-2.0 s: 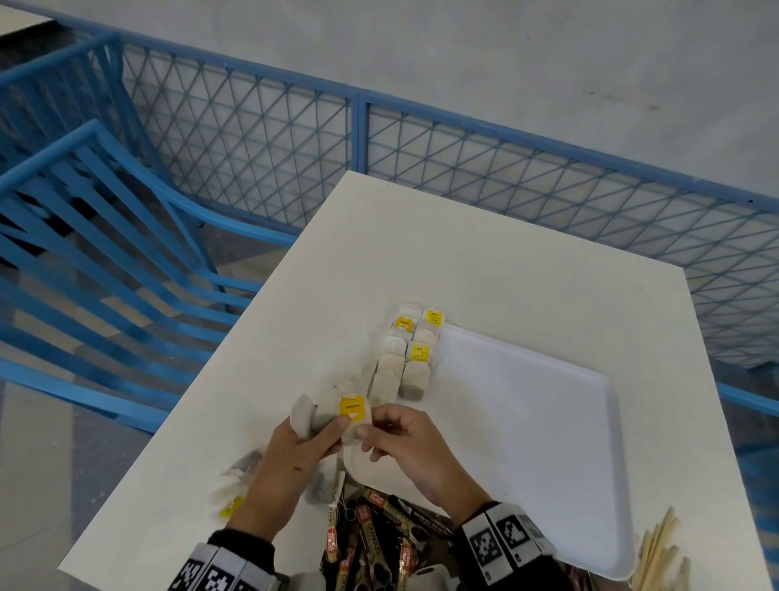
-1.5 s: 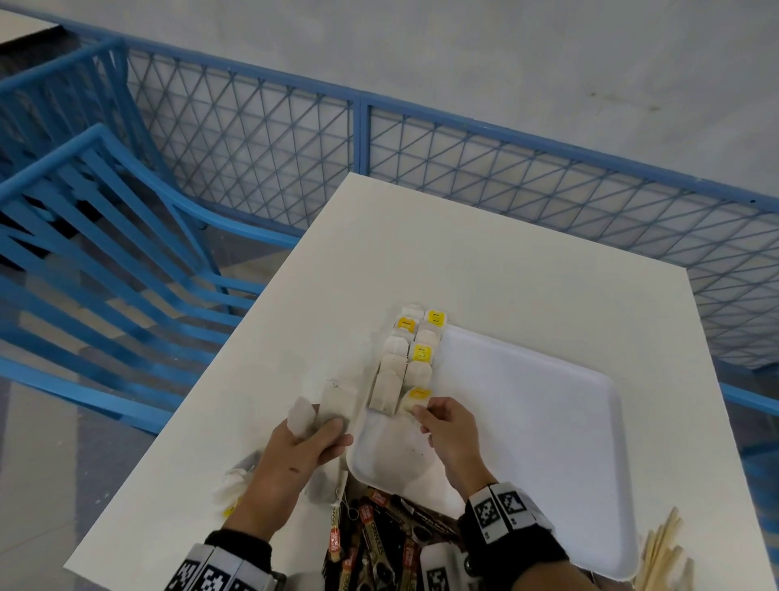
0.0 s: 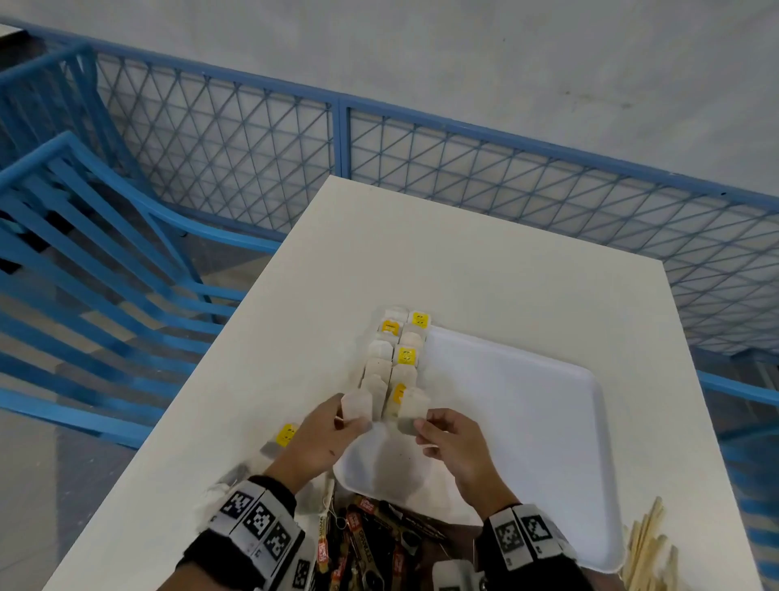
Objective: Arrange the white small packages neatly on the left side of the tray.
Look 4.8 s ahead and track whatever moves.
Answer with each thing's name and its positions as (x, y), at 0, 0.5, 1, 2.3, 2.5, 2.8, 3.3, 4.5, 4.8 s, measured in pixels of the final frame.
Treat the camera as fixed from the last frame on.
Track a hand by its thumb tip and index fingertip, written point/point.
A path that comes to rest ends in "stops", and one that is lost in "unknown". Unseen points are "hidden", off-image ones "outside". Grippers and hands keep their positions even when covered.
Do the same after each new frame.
white tea bag: (357, 406) (373, 403) stops
white tea bag with yellow tag: (281, 440) (281, 440) (285, 438) (282, 442) (255, 461) hidden hidden hidden hidden
bunch of white tea bags: (226, 486) (226, 486) (226, 486) (179, 538) (161, 548) (186, 529) (183, 517) (216, 518) (214, 544)
left hand: (372, 418)/(366, 412) (375, 418)/(363, 401) (276, 422)/(280, 416) (245, 457)/(242, 465) (244, 443)/(250, 449) (265, 444)/(288, 451) (272, 430)/(291, 415) (274, 434)/(293, 425) (290, 457)/(305, 429)
right hand: (416, 421)/(418, 420) (402, 416)/(413, 420) (342, 426)/(349, 429) (294, 437)/(298, 437) (253, 480)/(259, 474) (254, 497)/(242, 444) (250, 471)/(244, 430) (284, 435)/(294, 419) (295, 470)/(295, 435)

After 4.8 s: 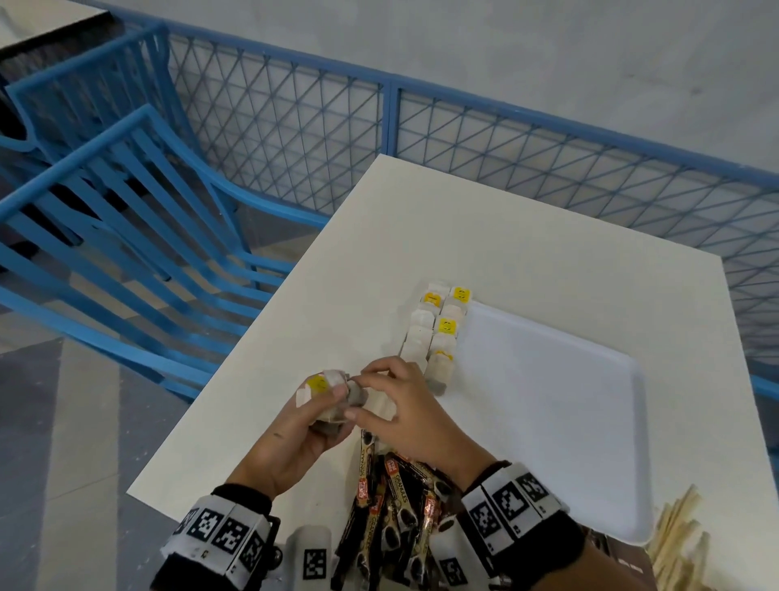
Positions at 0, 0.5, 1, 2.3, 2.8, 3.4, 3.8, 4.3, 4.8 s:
bunch of white tea bags: (329, 397) (357, 407) (339, 398) (334, 395) (339, 393) (331, 394) (319, 395) (329, 395) (356, 398)
white tea bag: hidden (404, 403) (474, 403) (399, 385) (402, 385) stops
white tea bag with yellow tag: hidden hidden hidden hidden (397, 387) (448, 403) (430, 400) (430, 386) hidden
left hand: (347, 390)/(355, 375) (385, 422)/(380, 384) (364, 409)/(363, 375) (359, 396)/(362, 373) (361, 387)/(364, 373) (353, 387)/(356, 372) (340, 384)/(343, 371) (352, 386)/(355, 374) (376, 391)/(387, 374)
right hand: (347, 407)/(347, 379) (396, 411)/(397, 393) (471, 411)/(457, 398) (390, 367)/(392, 371) (407, 391)/(408, 384) (445, 405)/(443, 394) (428, 393)/(424, 391) (434, 382)/(436, 354) (389, 380)/(382, 371)

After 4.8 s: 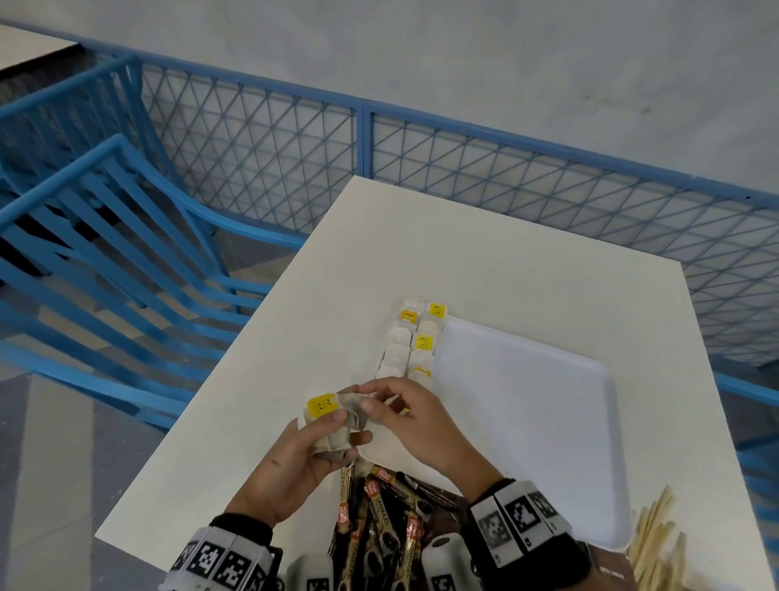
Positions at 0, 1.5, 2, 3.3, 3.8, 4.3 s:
bunch of white tea bags: (330, 422) (334, 441) (329, 448) (309, 419) (336, 422) (330, 425)
white tea bag with yellow tag: (323, 408) (372, 413) (364, 447) (380, 410) hidden hidden
left hand: (349, 413)/(362, 394) (361, 445)/(378, 419) (353, 457)/(369, 442) (334, 411)/(337, 397) (344, 375)/(365, 397) (350, 395)/(360, 398)
right hand: (363, 401)/(356, 392) (394, 431)/(392, 382) (369, 442)/(374, 438) (380, 405)/(401, 385) (342, 444)/(346, 418) (371, 418)/(368, 418)

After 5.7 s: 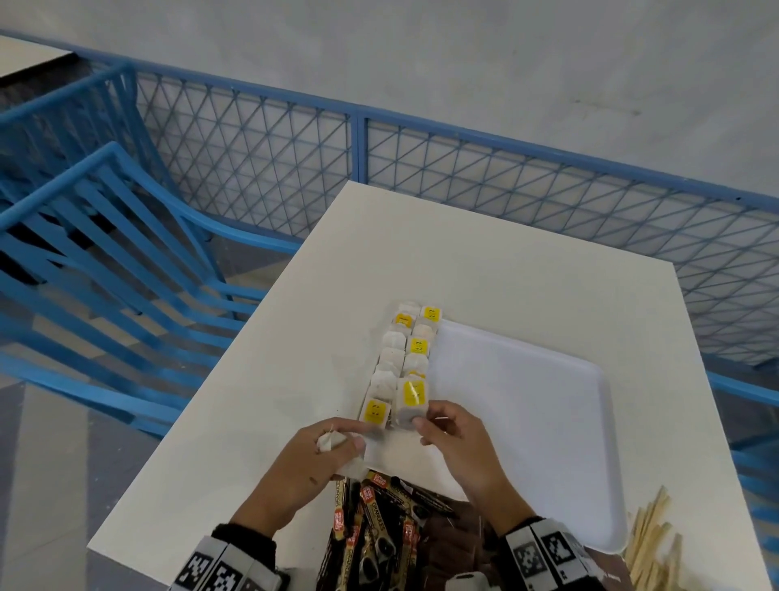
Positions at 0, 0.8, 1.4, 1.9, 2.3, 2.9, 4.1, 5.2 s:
bunch of white tea bags: (342, 451) (329, 441) (317, 428) (329, 440) (325, 441) (305, 437) (324, 437) (359, 435)
white tea bag with yellow tag: (413, 398) (403, 417) (403, 409) stops
white tea bag with yellow tag: hidden hidden (369, 422) (367, 431) (359, 431) (370, 425) (387, 426) (417, 425)
left hand: (362, 436)/(374, 429) (347, 435)/(356, 417) (350, 431)/(347, 408) (356, 414)/(352, 430) (363, 427)/(359, 438) (325, 422)/(332, 414) (326, 408)/(354, 412) (352, 424)/(363, 434)
right hand: (414, 419)/(412, 410) (398, 430)/(421, 426) (388, 428)/(401, 434) (386, 449)/(384, 448) (367, 443)/(362, 429) (373, 439)/(380, 443) (404, 412)/(405, 410) (414, 421)/(412, 419)

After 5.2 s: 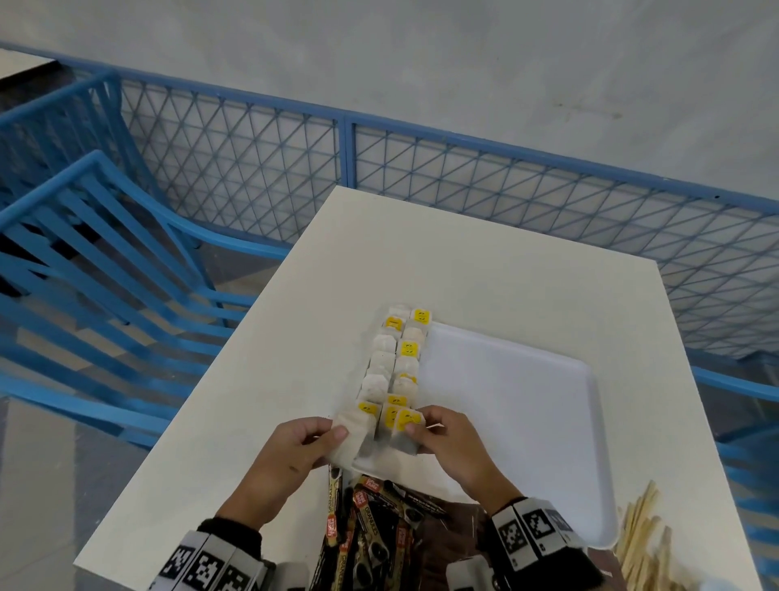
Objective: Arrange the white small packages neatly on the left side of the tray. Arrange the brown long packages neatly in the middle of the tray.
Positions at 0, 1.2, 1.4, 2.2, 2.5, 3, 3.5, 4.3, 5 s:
bunch of white tea bags: (349, 440) (352, 446) (360, 444) (365, 454) (366, 448) (363, 447) stops
white tea bag with yellow tag: (408, 428) hidden hidden (390, 444) stops
bunch of brown coffee stick packets: (333, 529) (333, 529) (333, 529) (333, 529) (333, 529) (333, 529) (333, 529) (331, 478) (318, 524)
left hand: (343, 429)/(354, 439) (346, 436)/(363, 440) (355, 438)/(370, 443) (361, 445)/(351, 453) (361, 440)/(359, 429) (361, 447)/(350, 442) (337, 456)/(320, 465) (329, 474)/(330, 477) (345, 529)/(321, 524)
right hand: (405, 424)/(403, 422) (365, 426)/(366, 441) (369, 439)/(377, 441) (391, 458)/(402, 440) (391, 456)/(403, 431) (382, 458)/(404, 424) (421, 456)/(428, 456) (388, 474)/(390, 468) (338, 543)/(385, 485)

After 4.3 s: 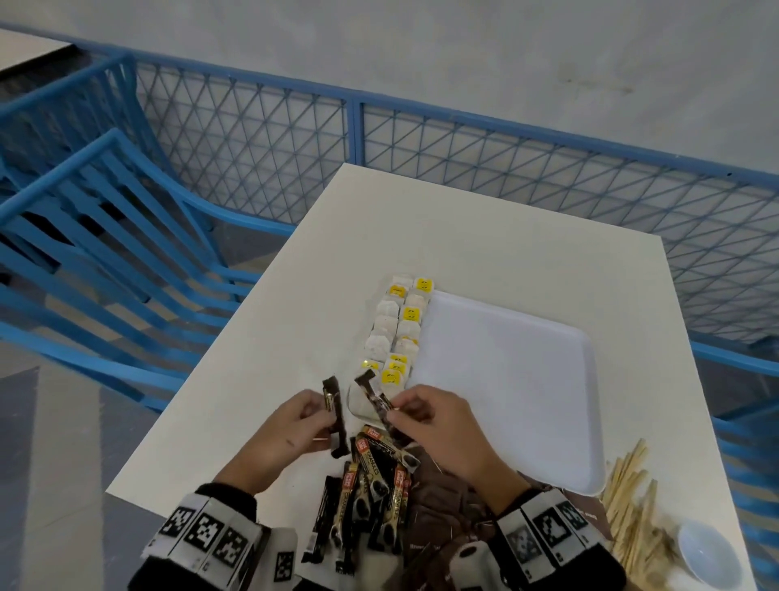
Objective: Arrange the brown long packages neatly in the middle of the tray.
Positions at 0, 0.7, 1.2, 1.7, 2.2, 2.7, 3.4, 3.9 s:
bunch of brown coffee stick packets: (335, 418) (323, 462) (326, 473) (311, 451) (324, 405) (370, 356) (425, 344) (413, 349)
bunch of brown coffee stick packets: (380, 473) (370, 464) (373, 444) (367, 446) (380, 398) (412, 382) (444, 357) (428, 360)
brown coffee stick packet: hidden hidden hidden hidden hidden hidden (462, 342) (465, 358)
left hand: (334, 416)/(335, 418) (348, 468)/(326, 463) (334, 471)/(318, 480) (319, 451)/(317, 450) (334, 391)/(335, 402) (388, 335)/(400, 343) (419, 315)/(453, 321) (451, 359)/(447, 339)
right hand: (387, 414)/(389, 408) (341, 477)/(386, 434) (382, 439)/(381, 428) (355, 450)/(379, 448) (363, 380)/(359, 384) (399, 363)/(400, 356) (439, 328)/(430, 332) (452, 333)/(434, 345)

